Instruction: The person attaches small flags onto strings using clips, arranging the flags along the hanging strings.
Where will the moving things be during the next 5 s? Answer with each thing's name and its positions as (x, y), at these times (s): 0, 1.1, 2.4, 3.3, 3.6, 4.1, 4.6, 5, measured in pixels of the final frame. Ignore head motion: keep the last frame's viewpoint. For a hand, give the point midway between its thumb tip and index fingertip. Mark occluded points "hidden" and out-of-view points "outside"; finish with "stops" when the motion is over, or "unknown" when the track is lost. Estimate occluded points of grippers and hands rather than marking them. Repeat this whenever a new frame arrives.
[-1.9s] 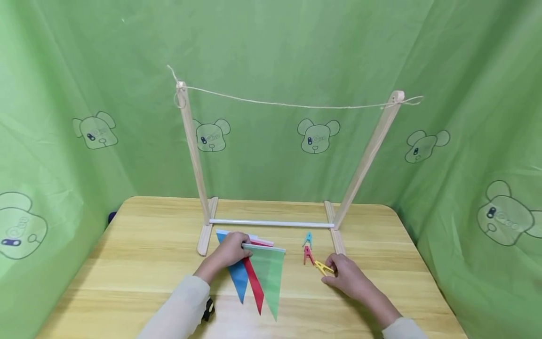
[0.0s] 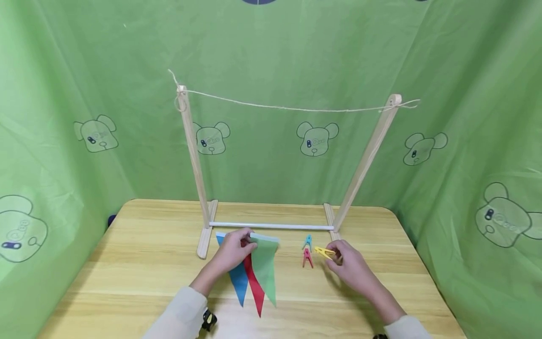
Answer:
green triangular flag: (265, 262) (261, 249) (273, 225) (283, 210) (287, 204) (293, 193) (304, 188) (311, 181)
yellow clothespin: (325, 253) (331, 241) (341, 209) (347, 184) (351, 175) (356, 161) (362, 147) (366, 135)
left hand: (270, 242) (274, 232) (279, 209) (287, 195) (291, 187) (297, 177) (306, 168) (313, 160)
right hand: (339, 254) (345, 242) (355, 212) (364, 186) (368, 177) (374, 164) (381, 149) (385, 136)

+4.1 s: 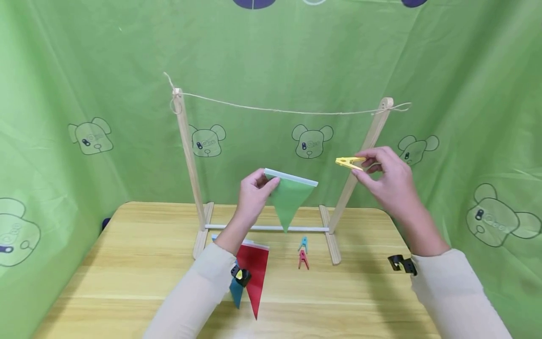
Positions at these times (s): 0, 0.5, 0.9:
green triangular flag: (289, 195) (299, 189) (306, 182)
yellow clothespin: (350, 163) (356, 148) (359, 137)
left hand: (292, 178) (301, 169) (308, 162)
right hand: (368, 165) (374, 151) (377, 138)

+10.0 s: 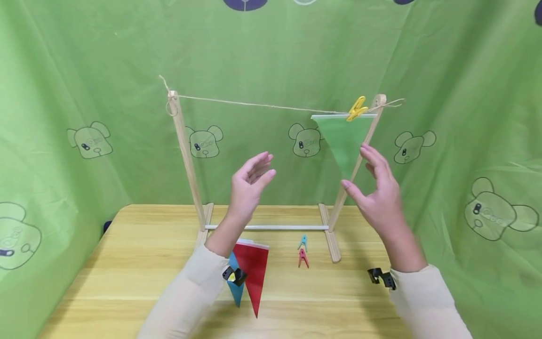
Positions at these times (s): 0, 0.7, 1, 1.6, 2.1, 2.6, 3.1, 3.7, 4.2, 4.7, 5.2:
left hand: (286, 161) (276, 195) (271, 206) (263, 219) (257, 231) (255, 238) (254, 239) (251, 242) stops
right hand: (364, 165) (341, 196) (334, 208) (323, 226) (318, 240) (315, 249) (314, 256) stops

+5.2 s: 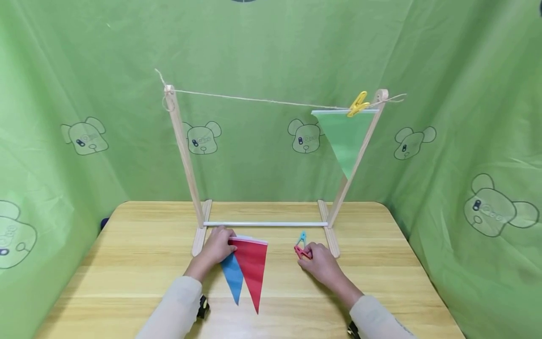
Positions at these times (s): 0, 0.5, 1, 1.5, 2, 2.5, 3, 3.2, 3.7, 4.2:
red triangular flag: (252, 263) (252, 263) (252, 264) (251, 263) (251, 257) (249, 254) (250, 251) (251, 249) (252, 243) (253, 236)
red clothespin: (302, 252) (303, 253) (304, 254) (303, 251) (305, 243) (307, 239) (308, 233) (309, 230) (307, 220) (304, 212)
left hand: (251, 243) (251, 244) (250, 245) (251, 241) (250, 237) (252, 232) (253, 230) (254, 228) (255, 223) (256, 218)
right hand: (314, 257) (316, 257) (318, 257) (318, 252) (318, 244) (321, 240) (323, 233) (323, 230) (322, 221) (320, 211)

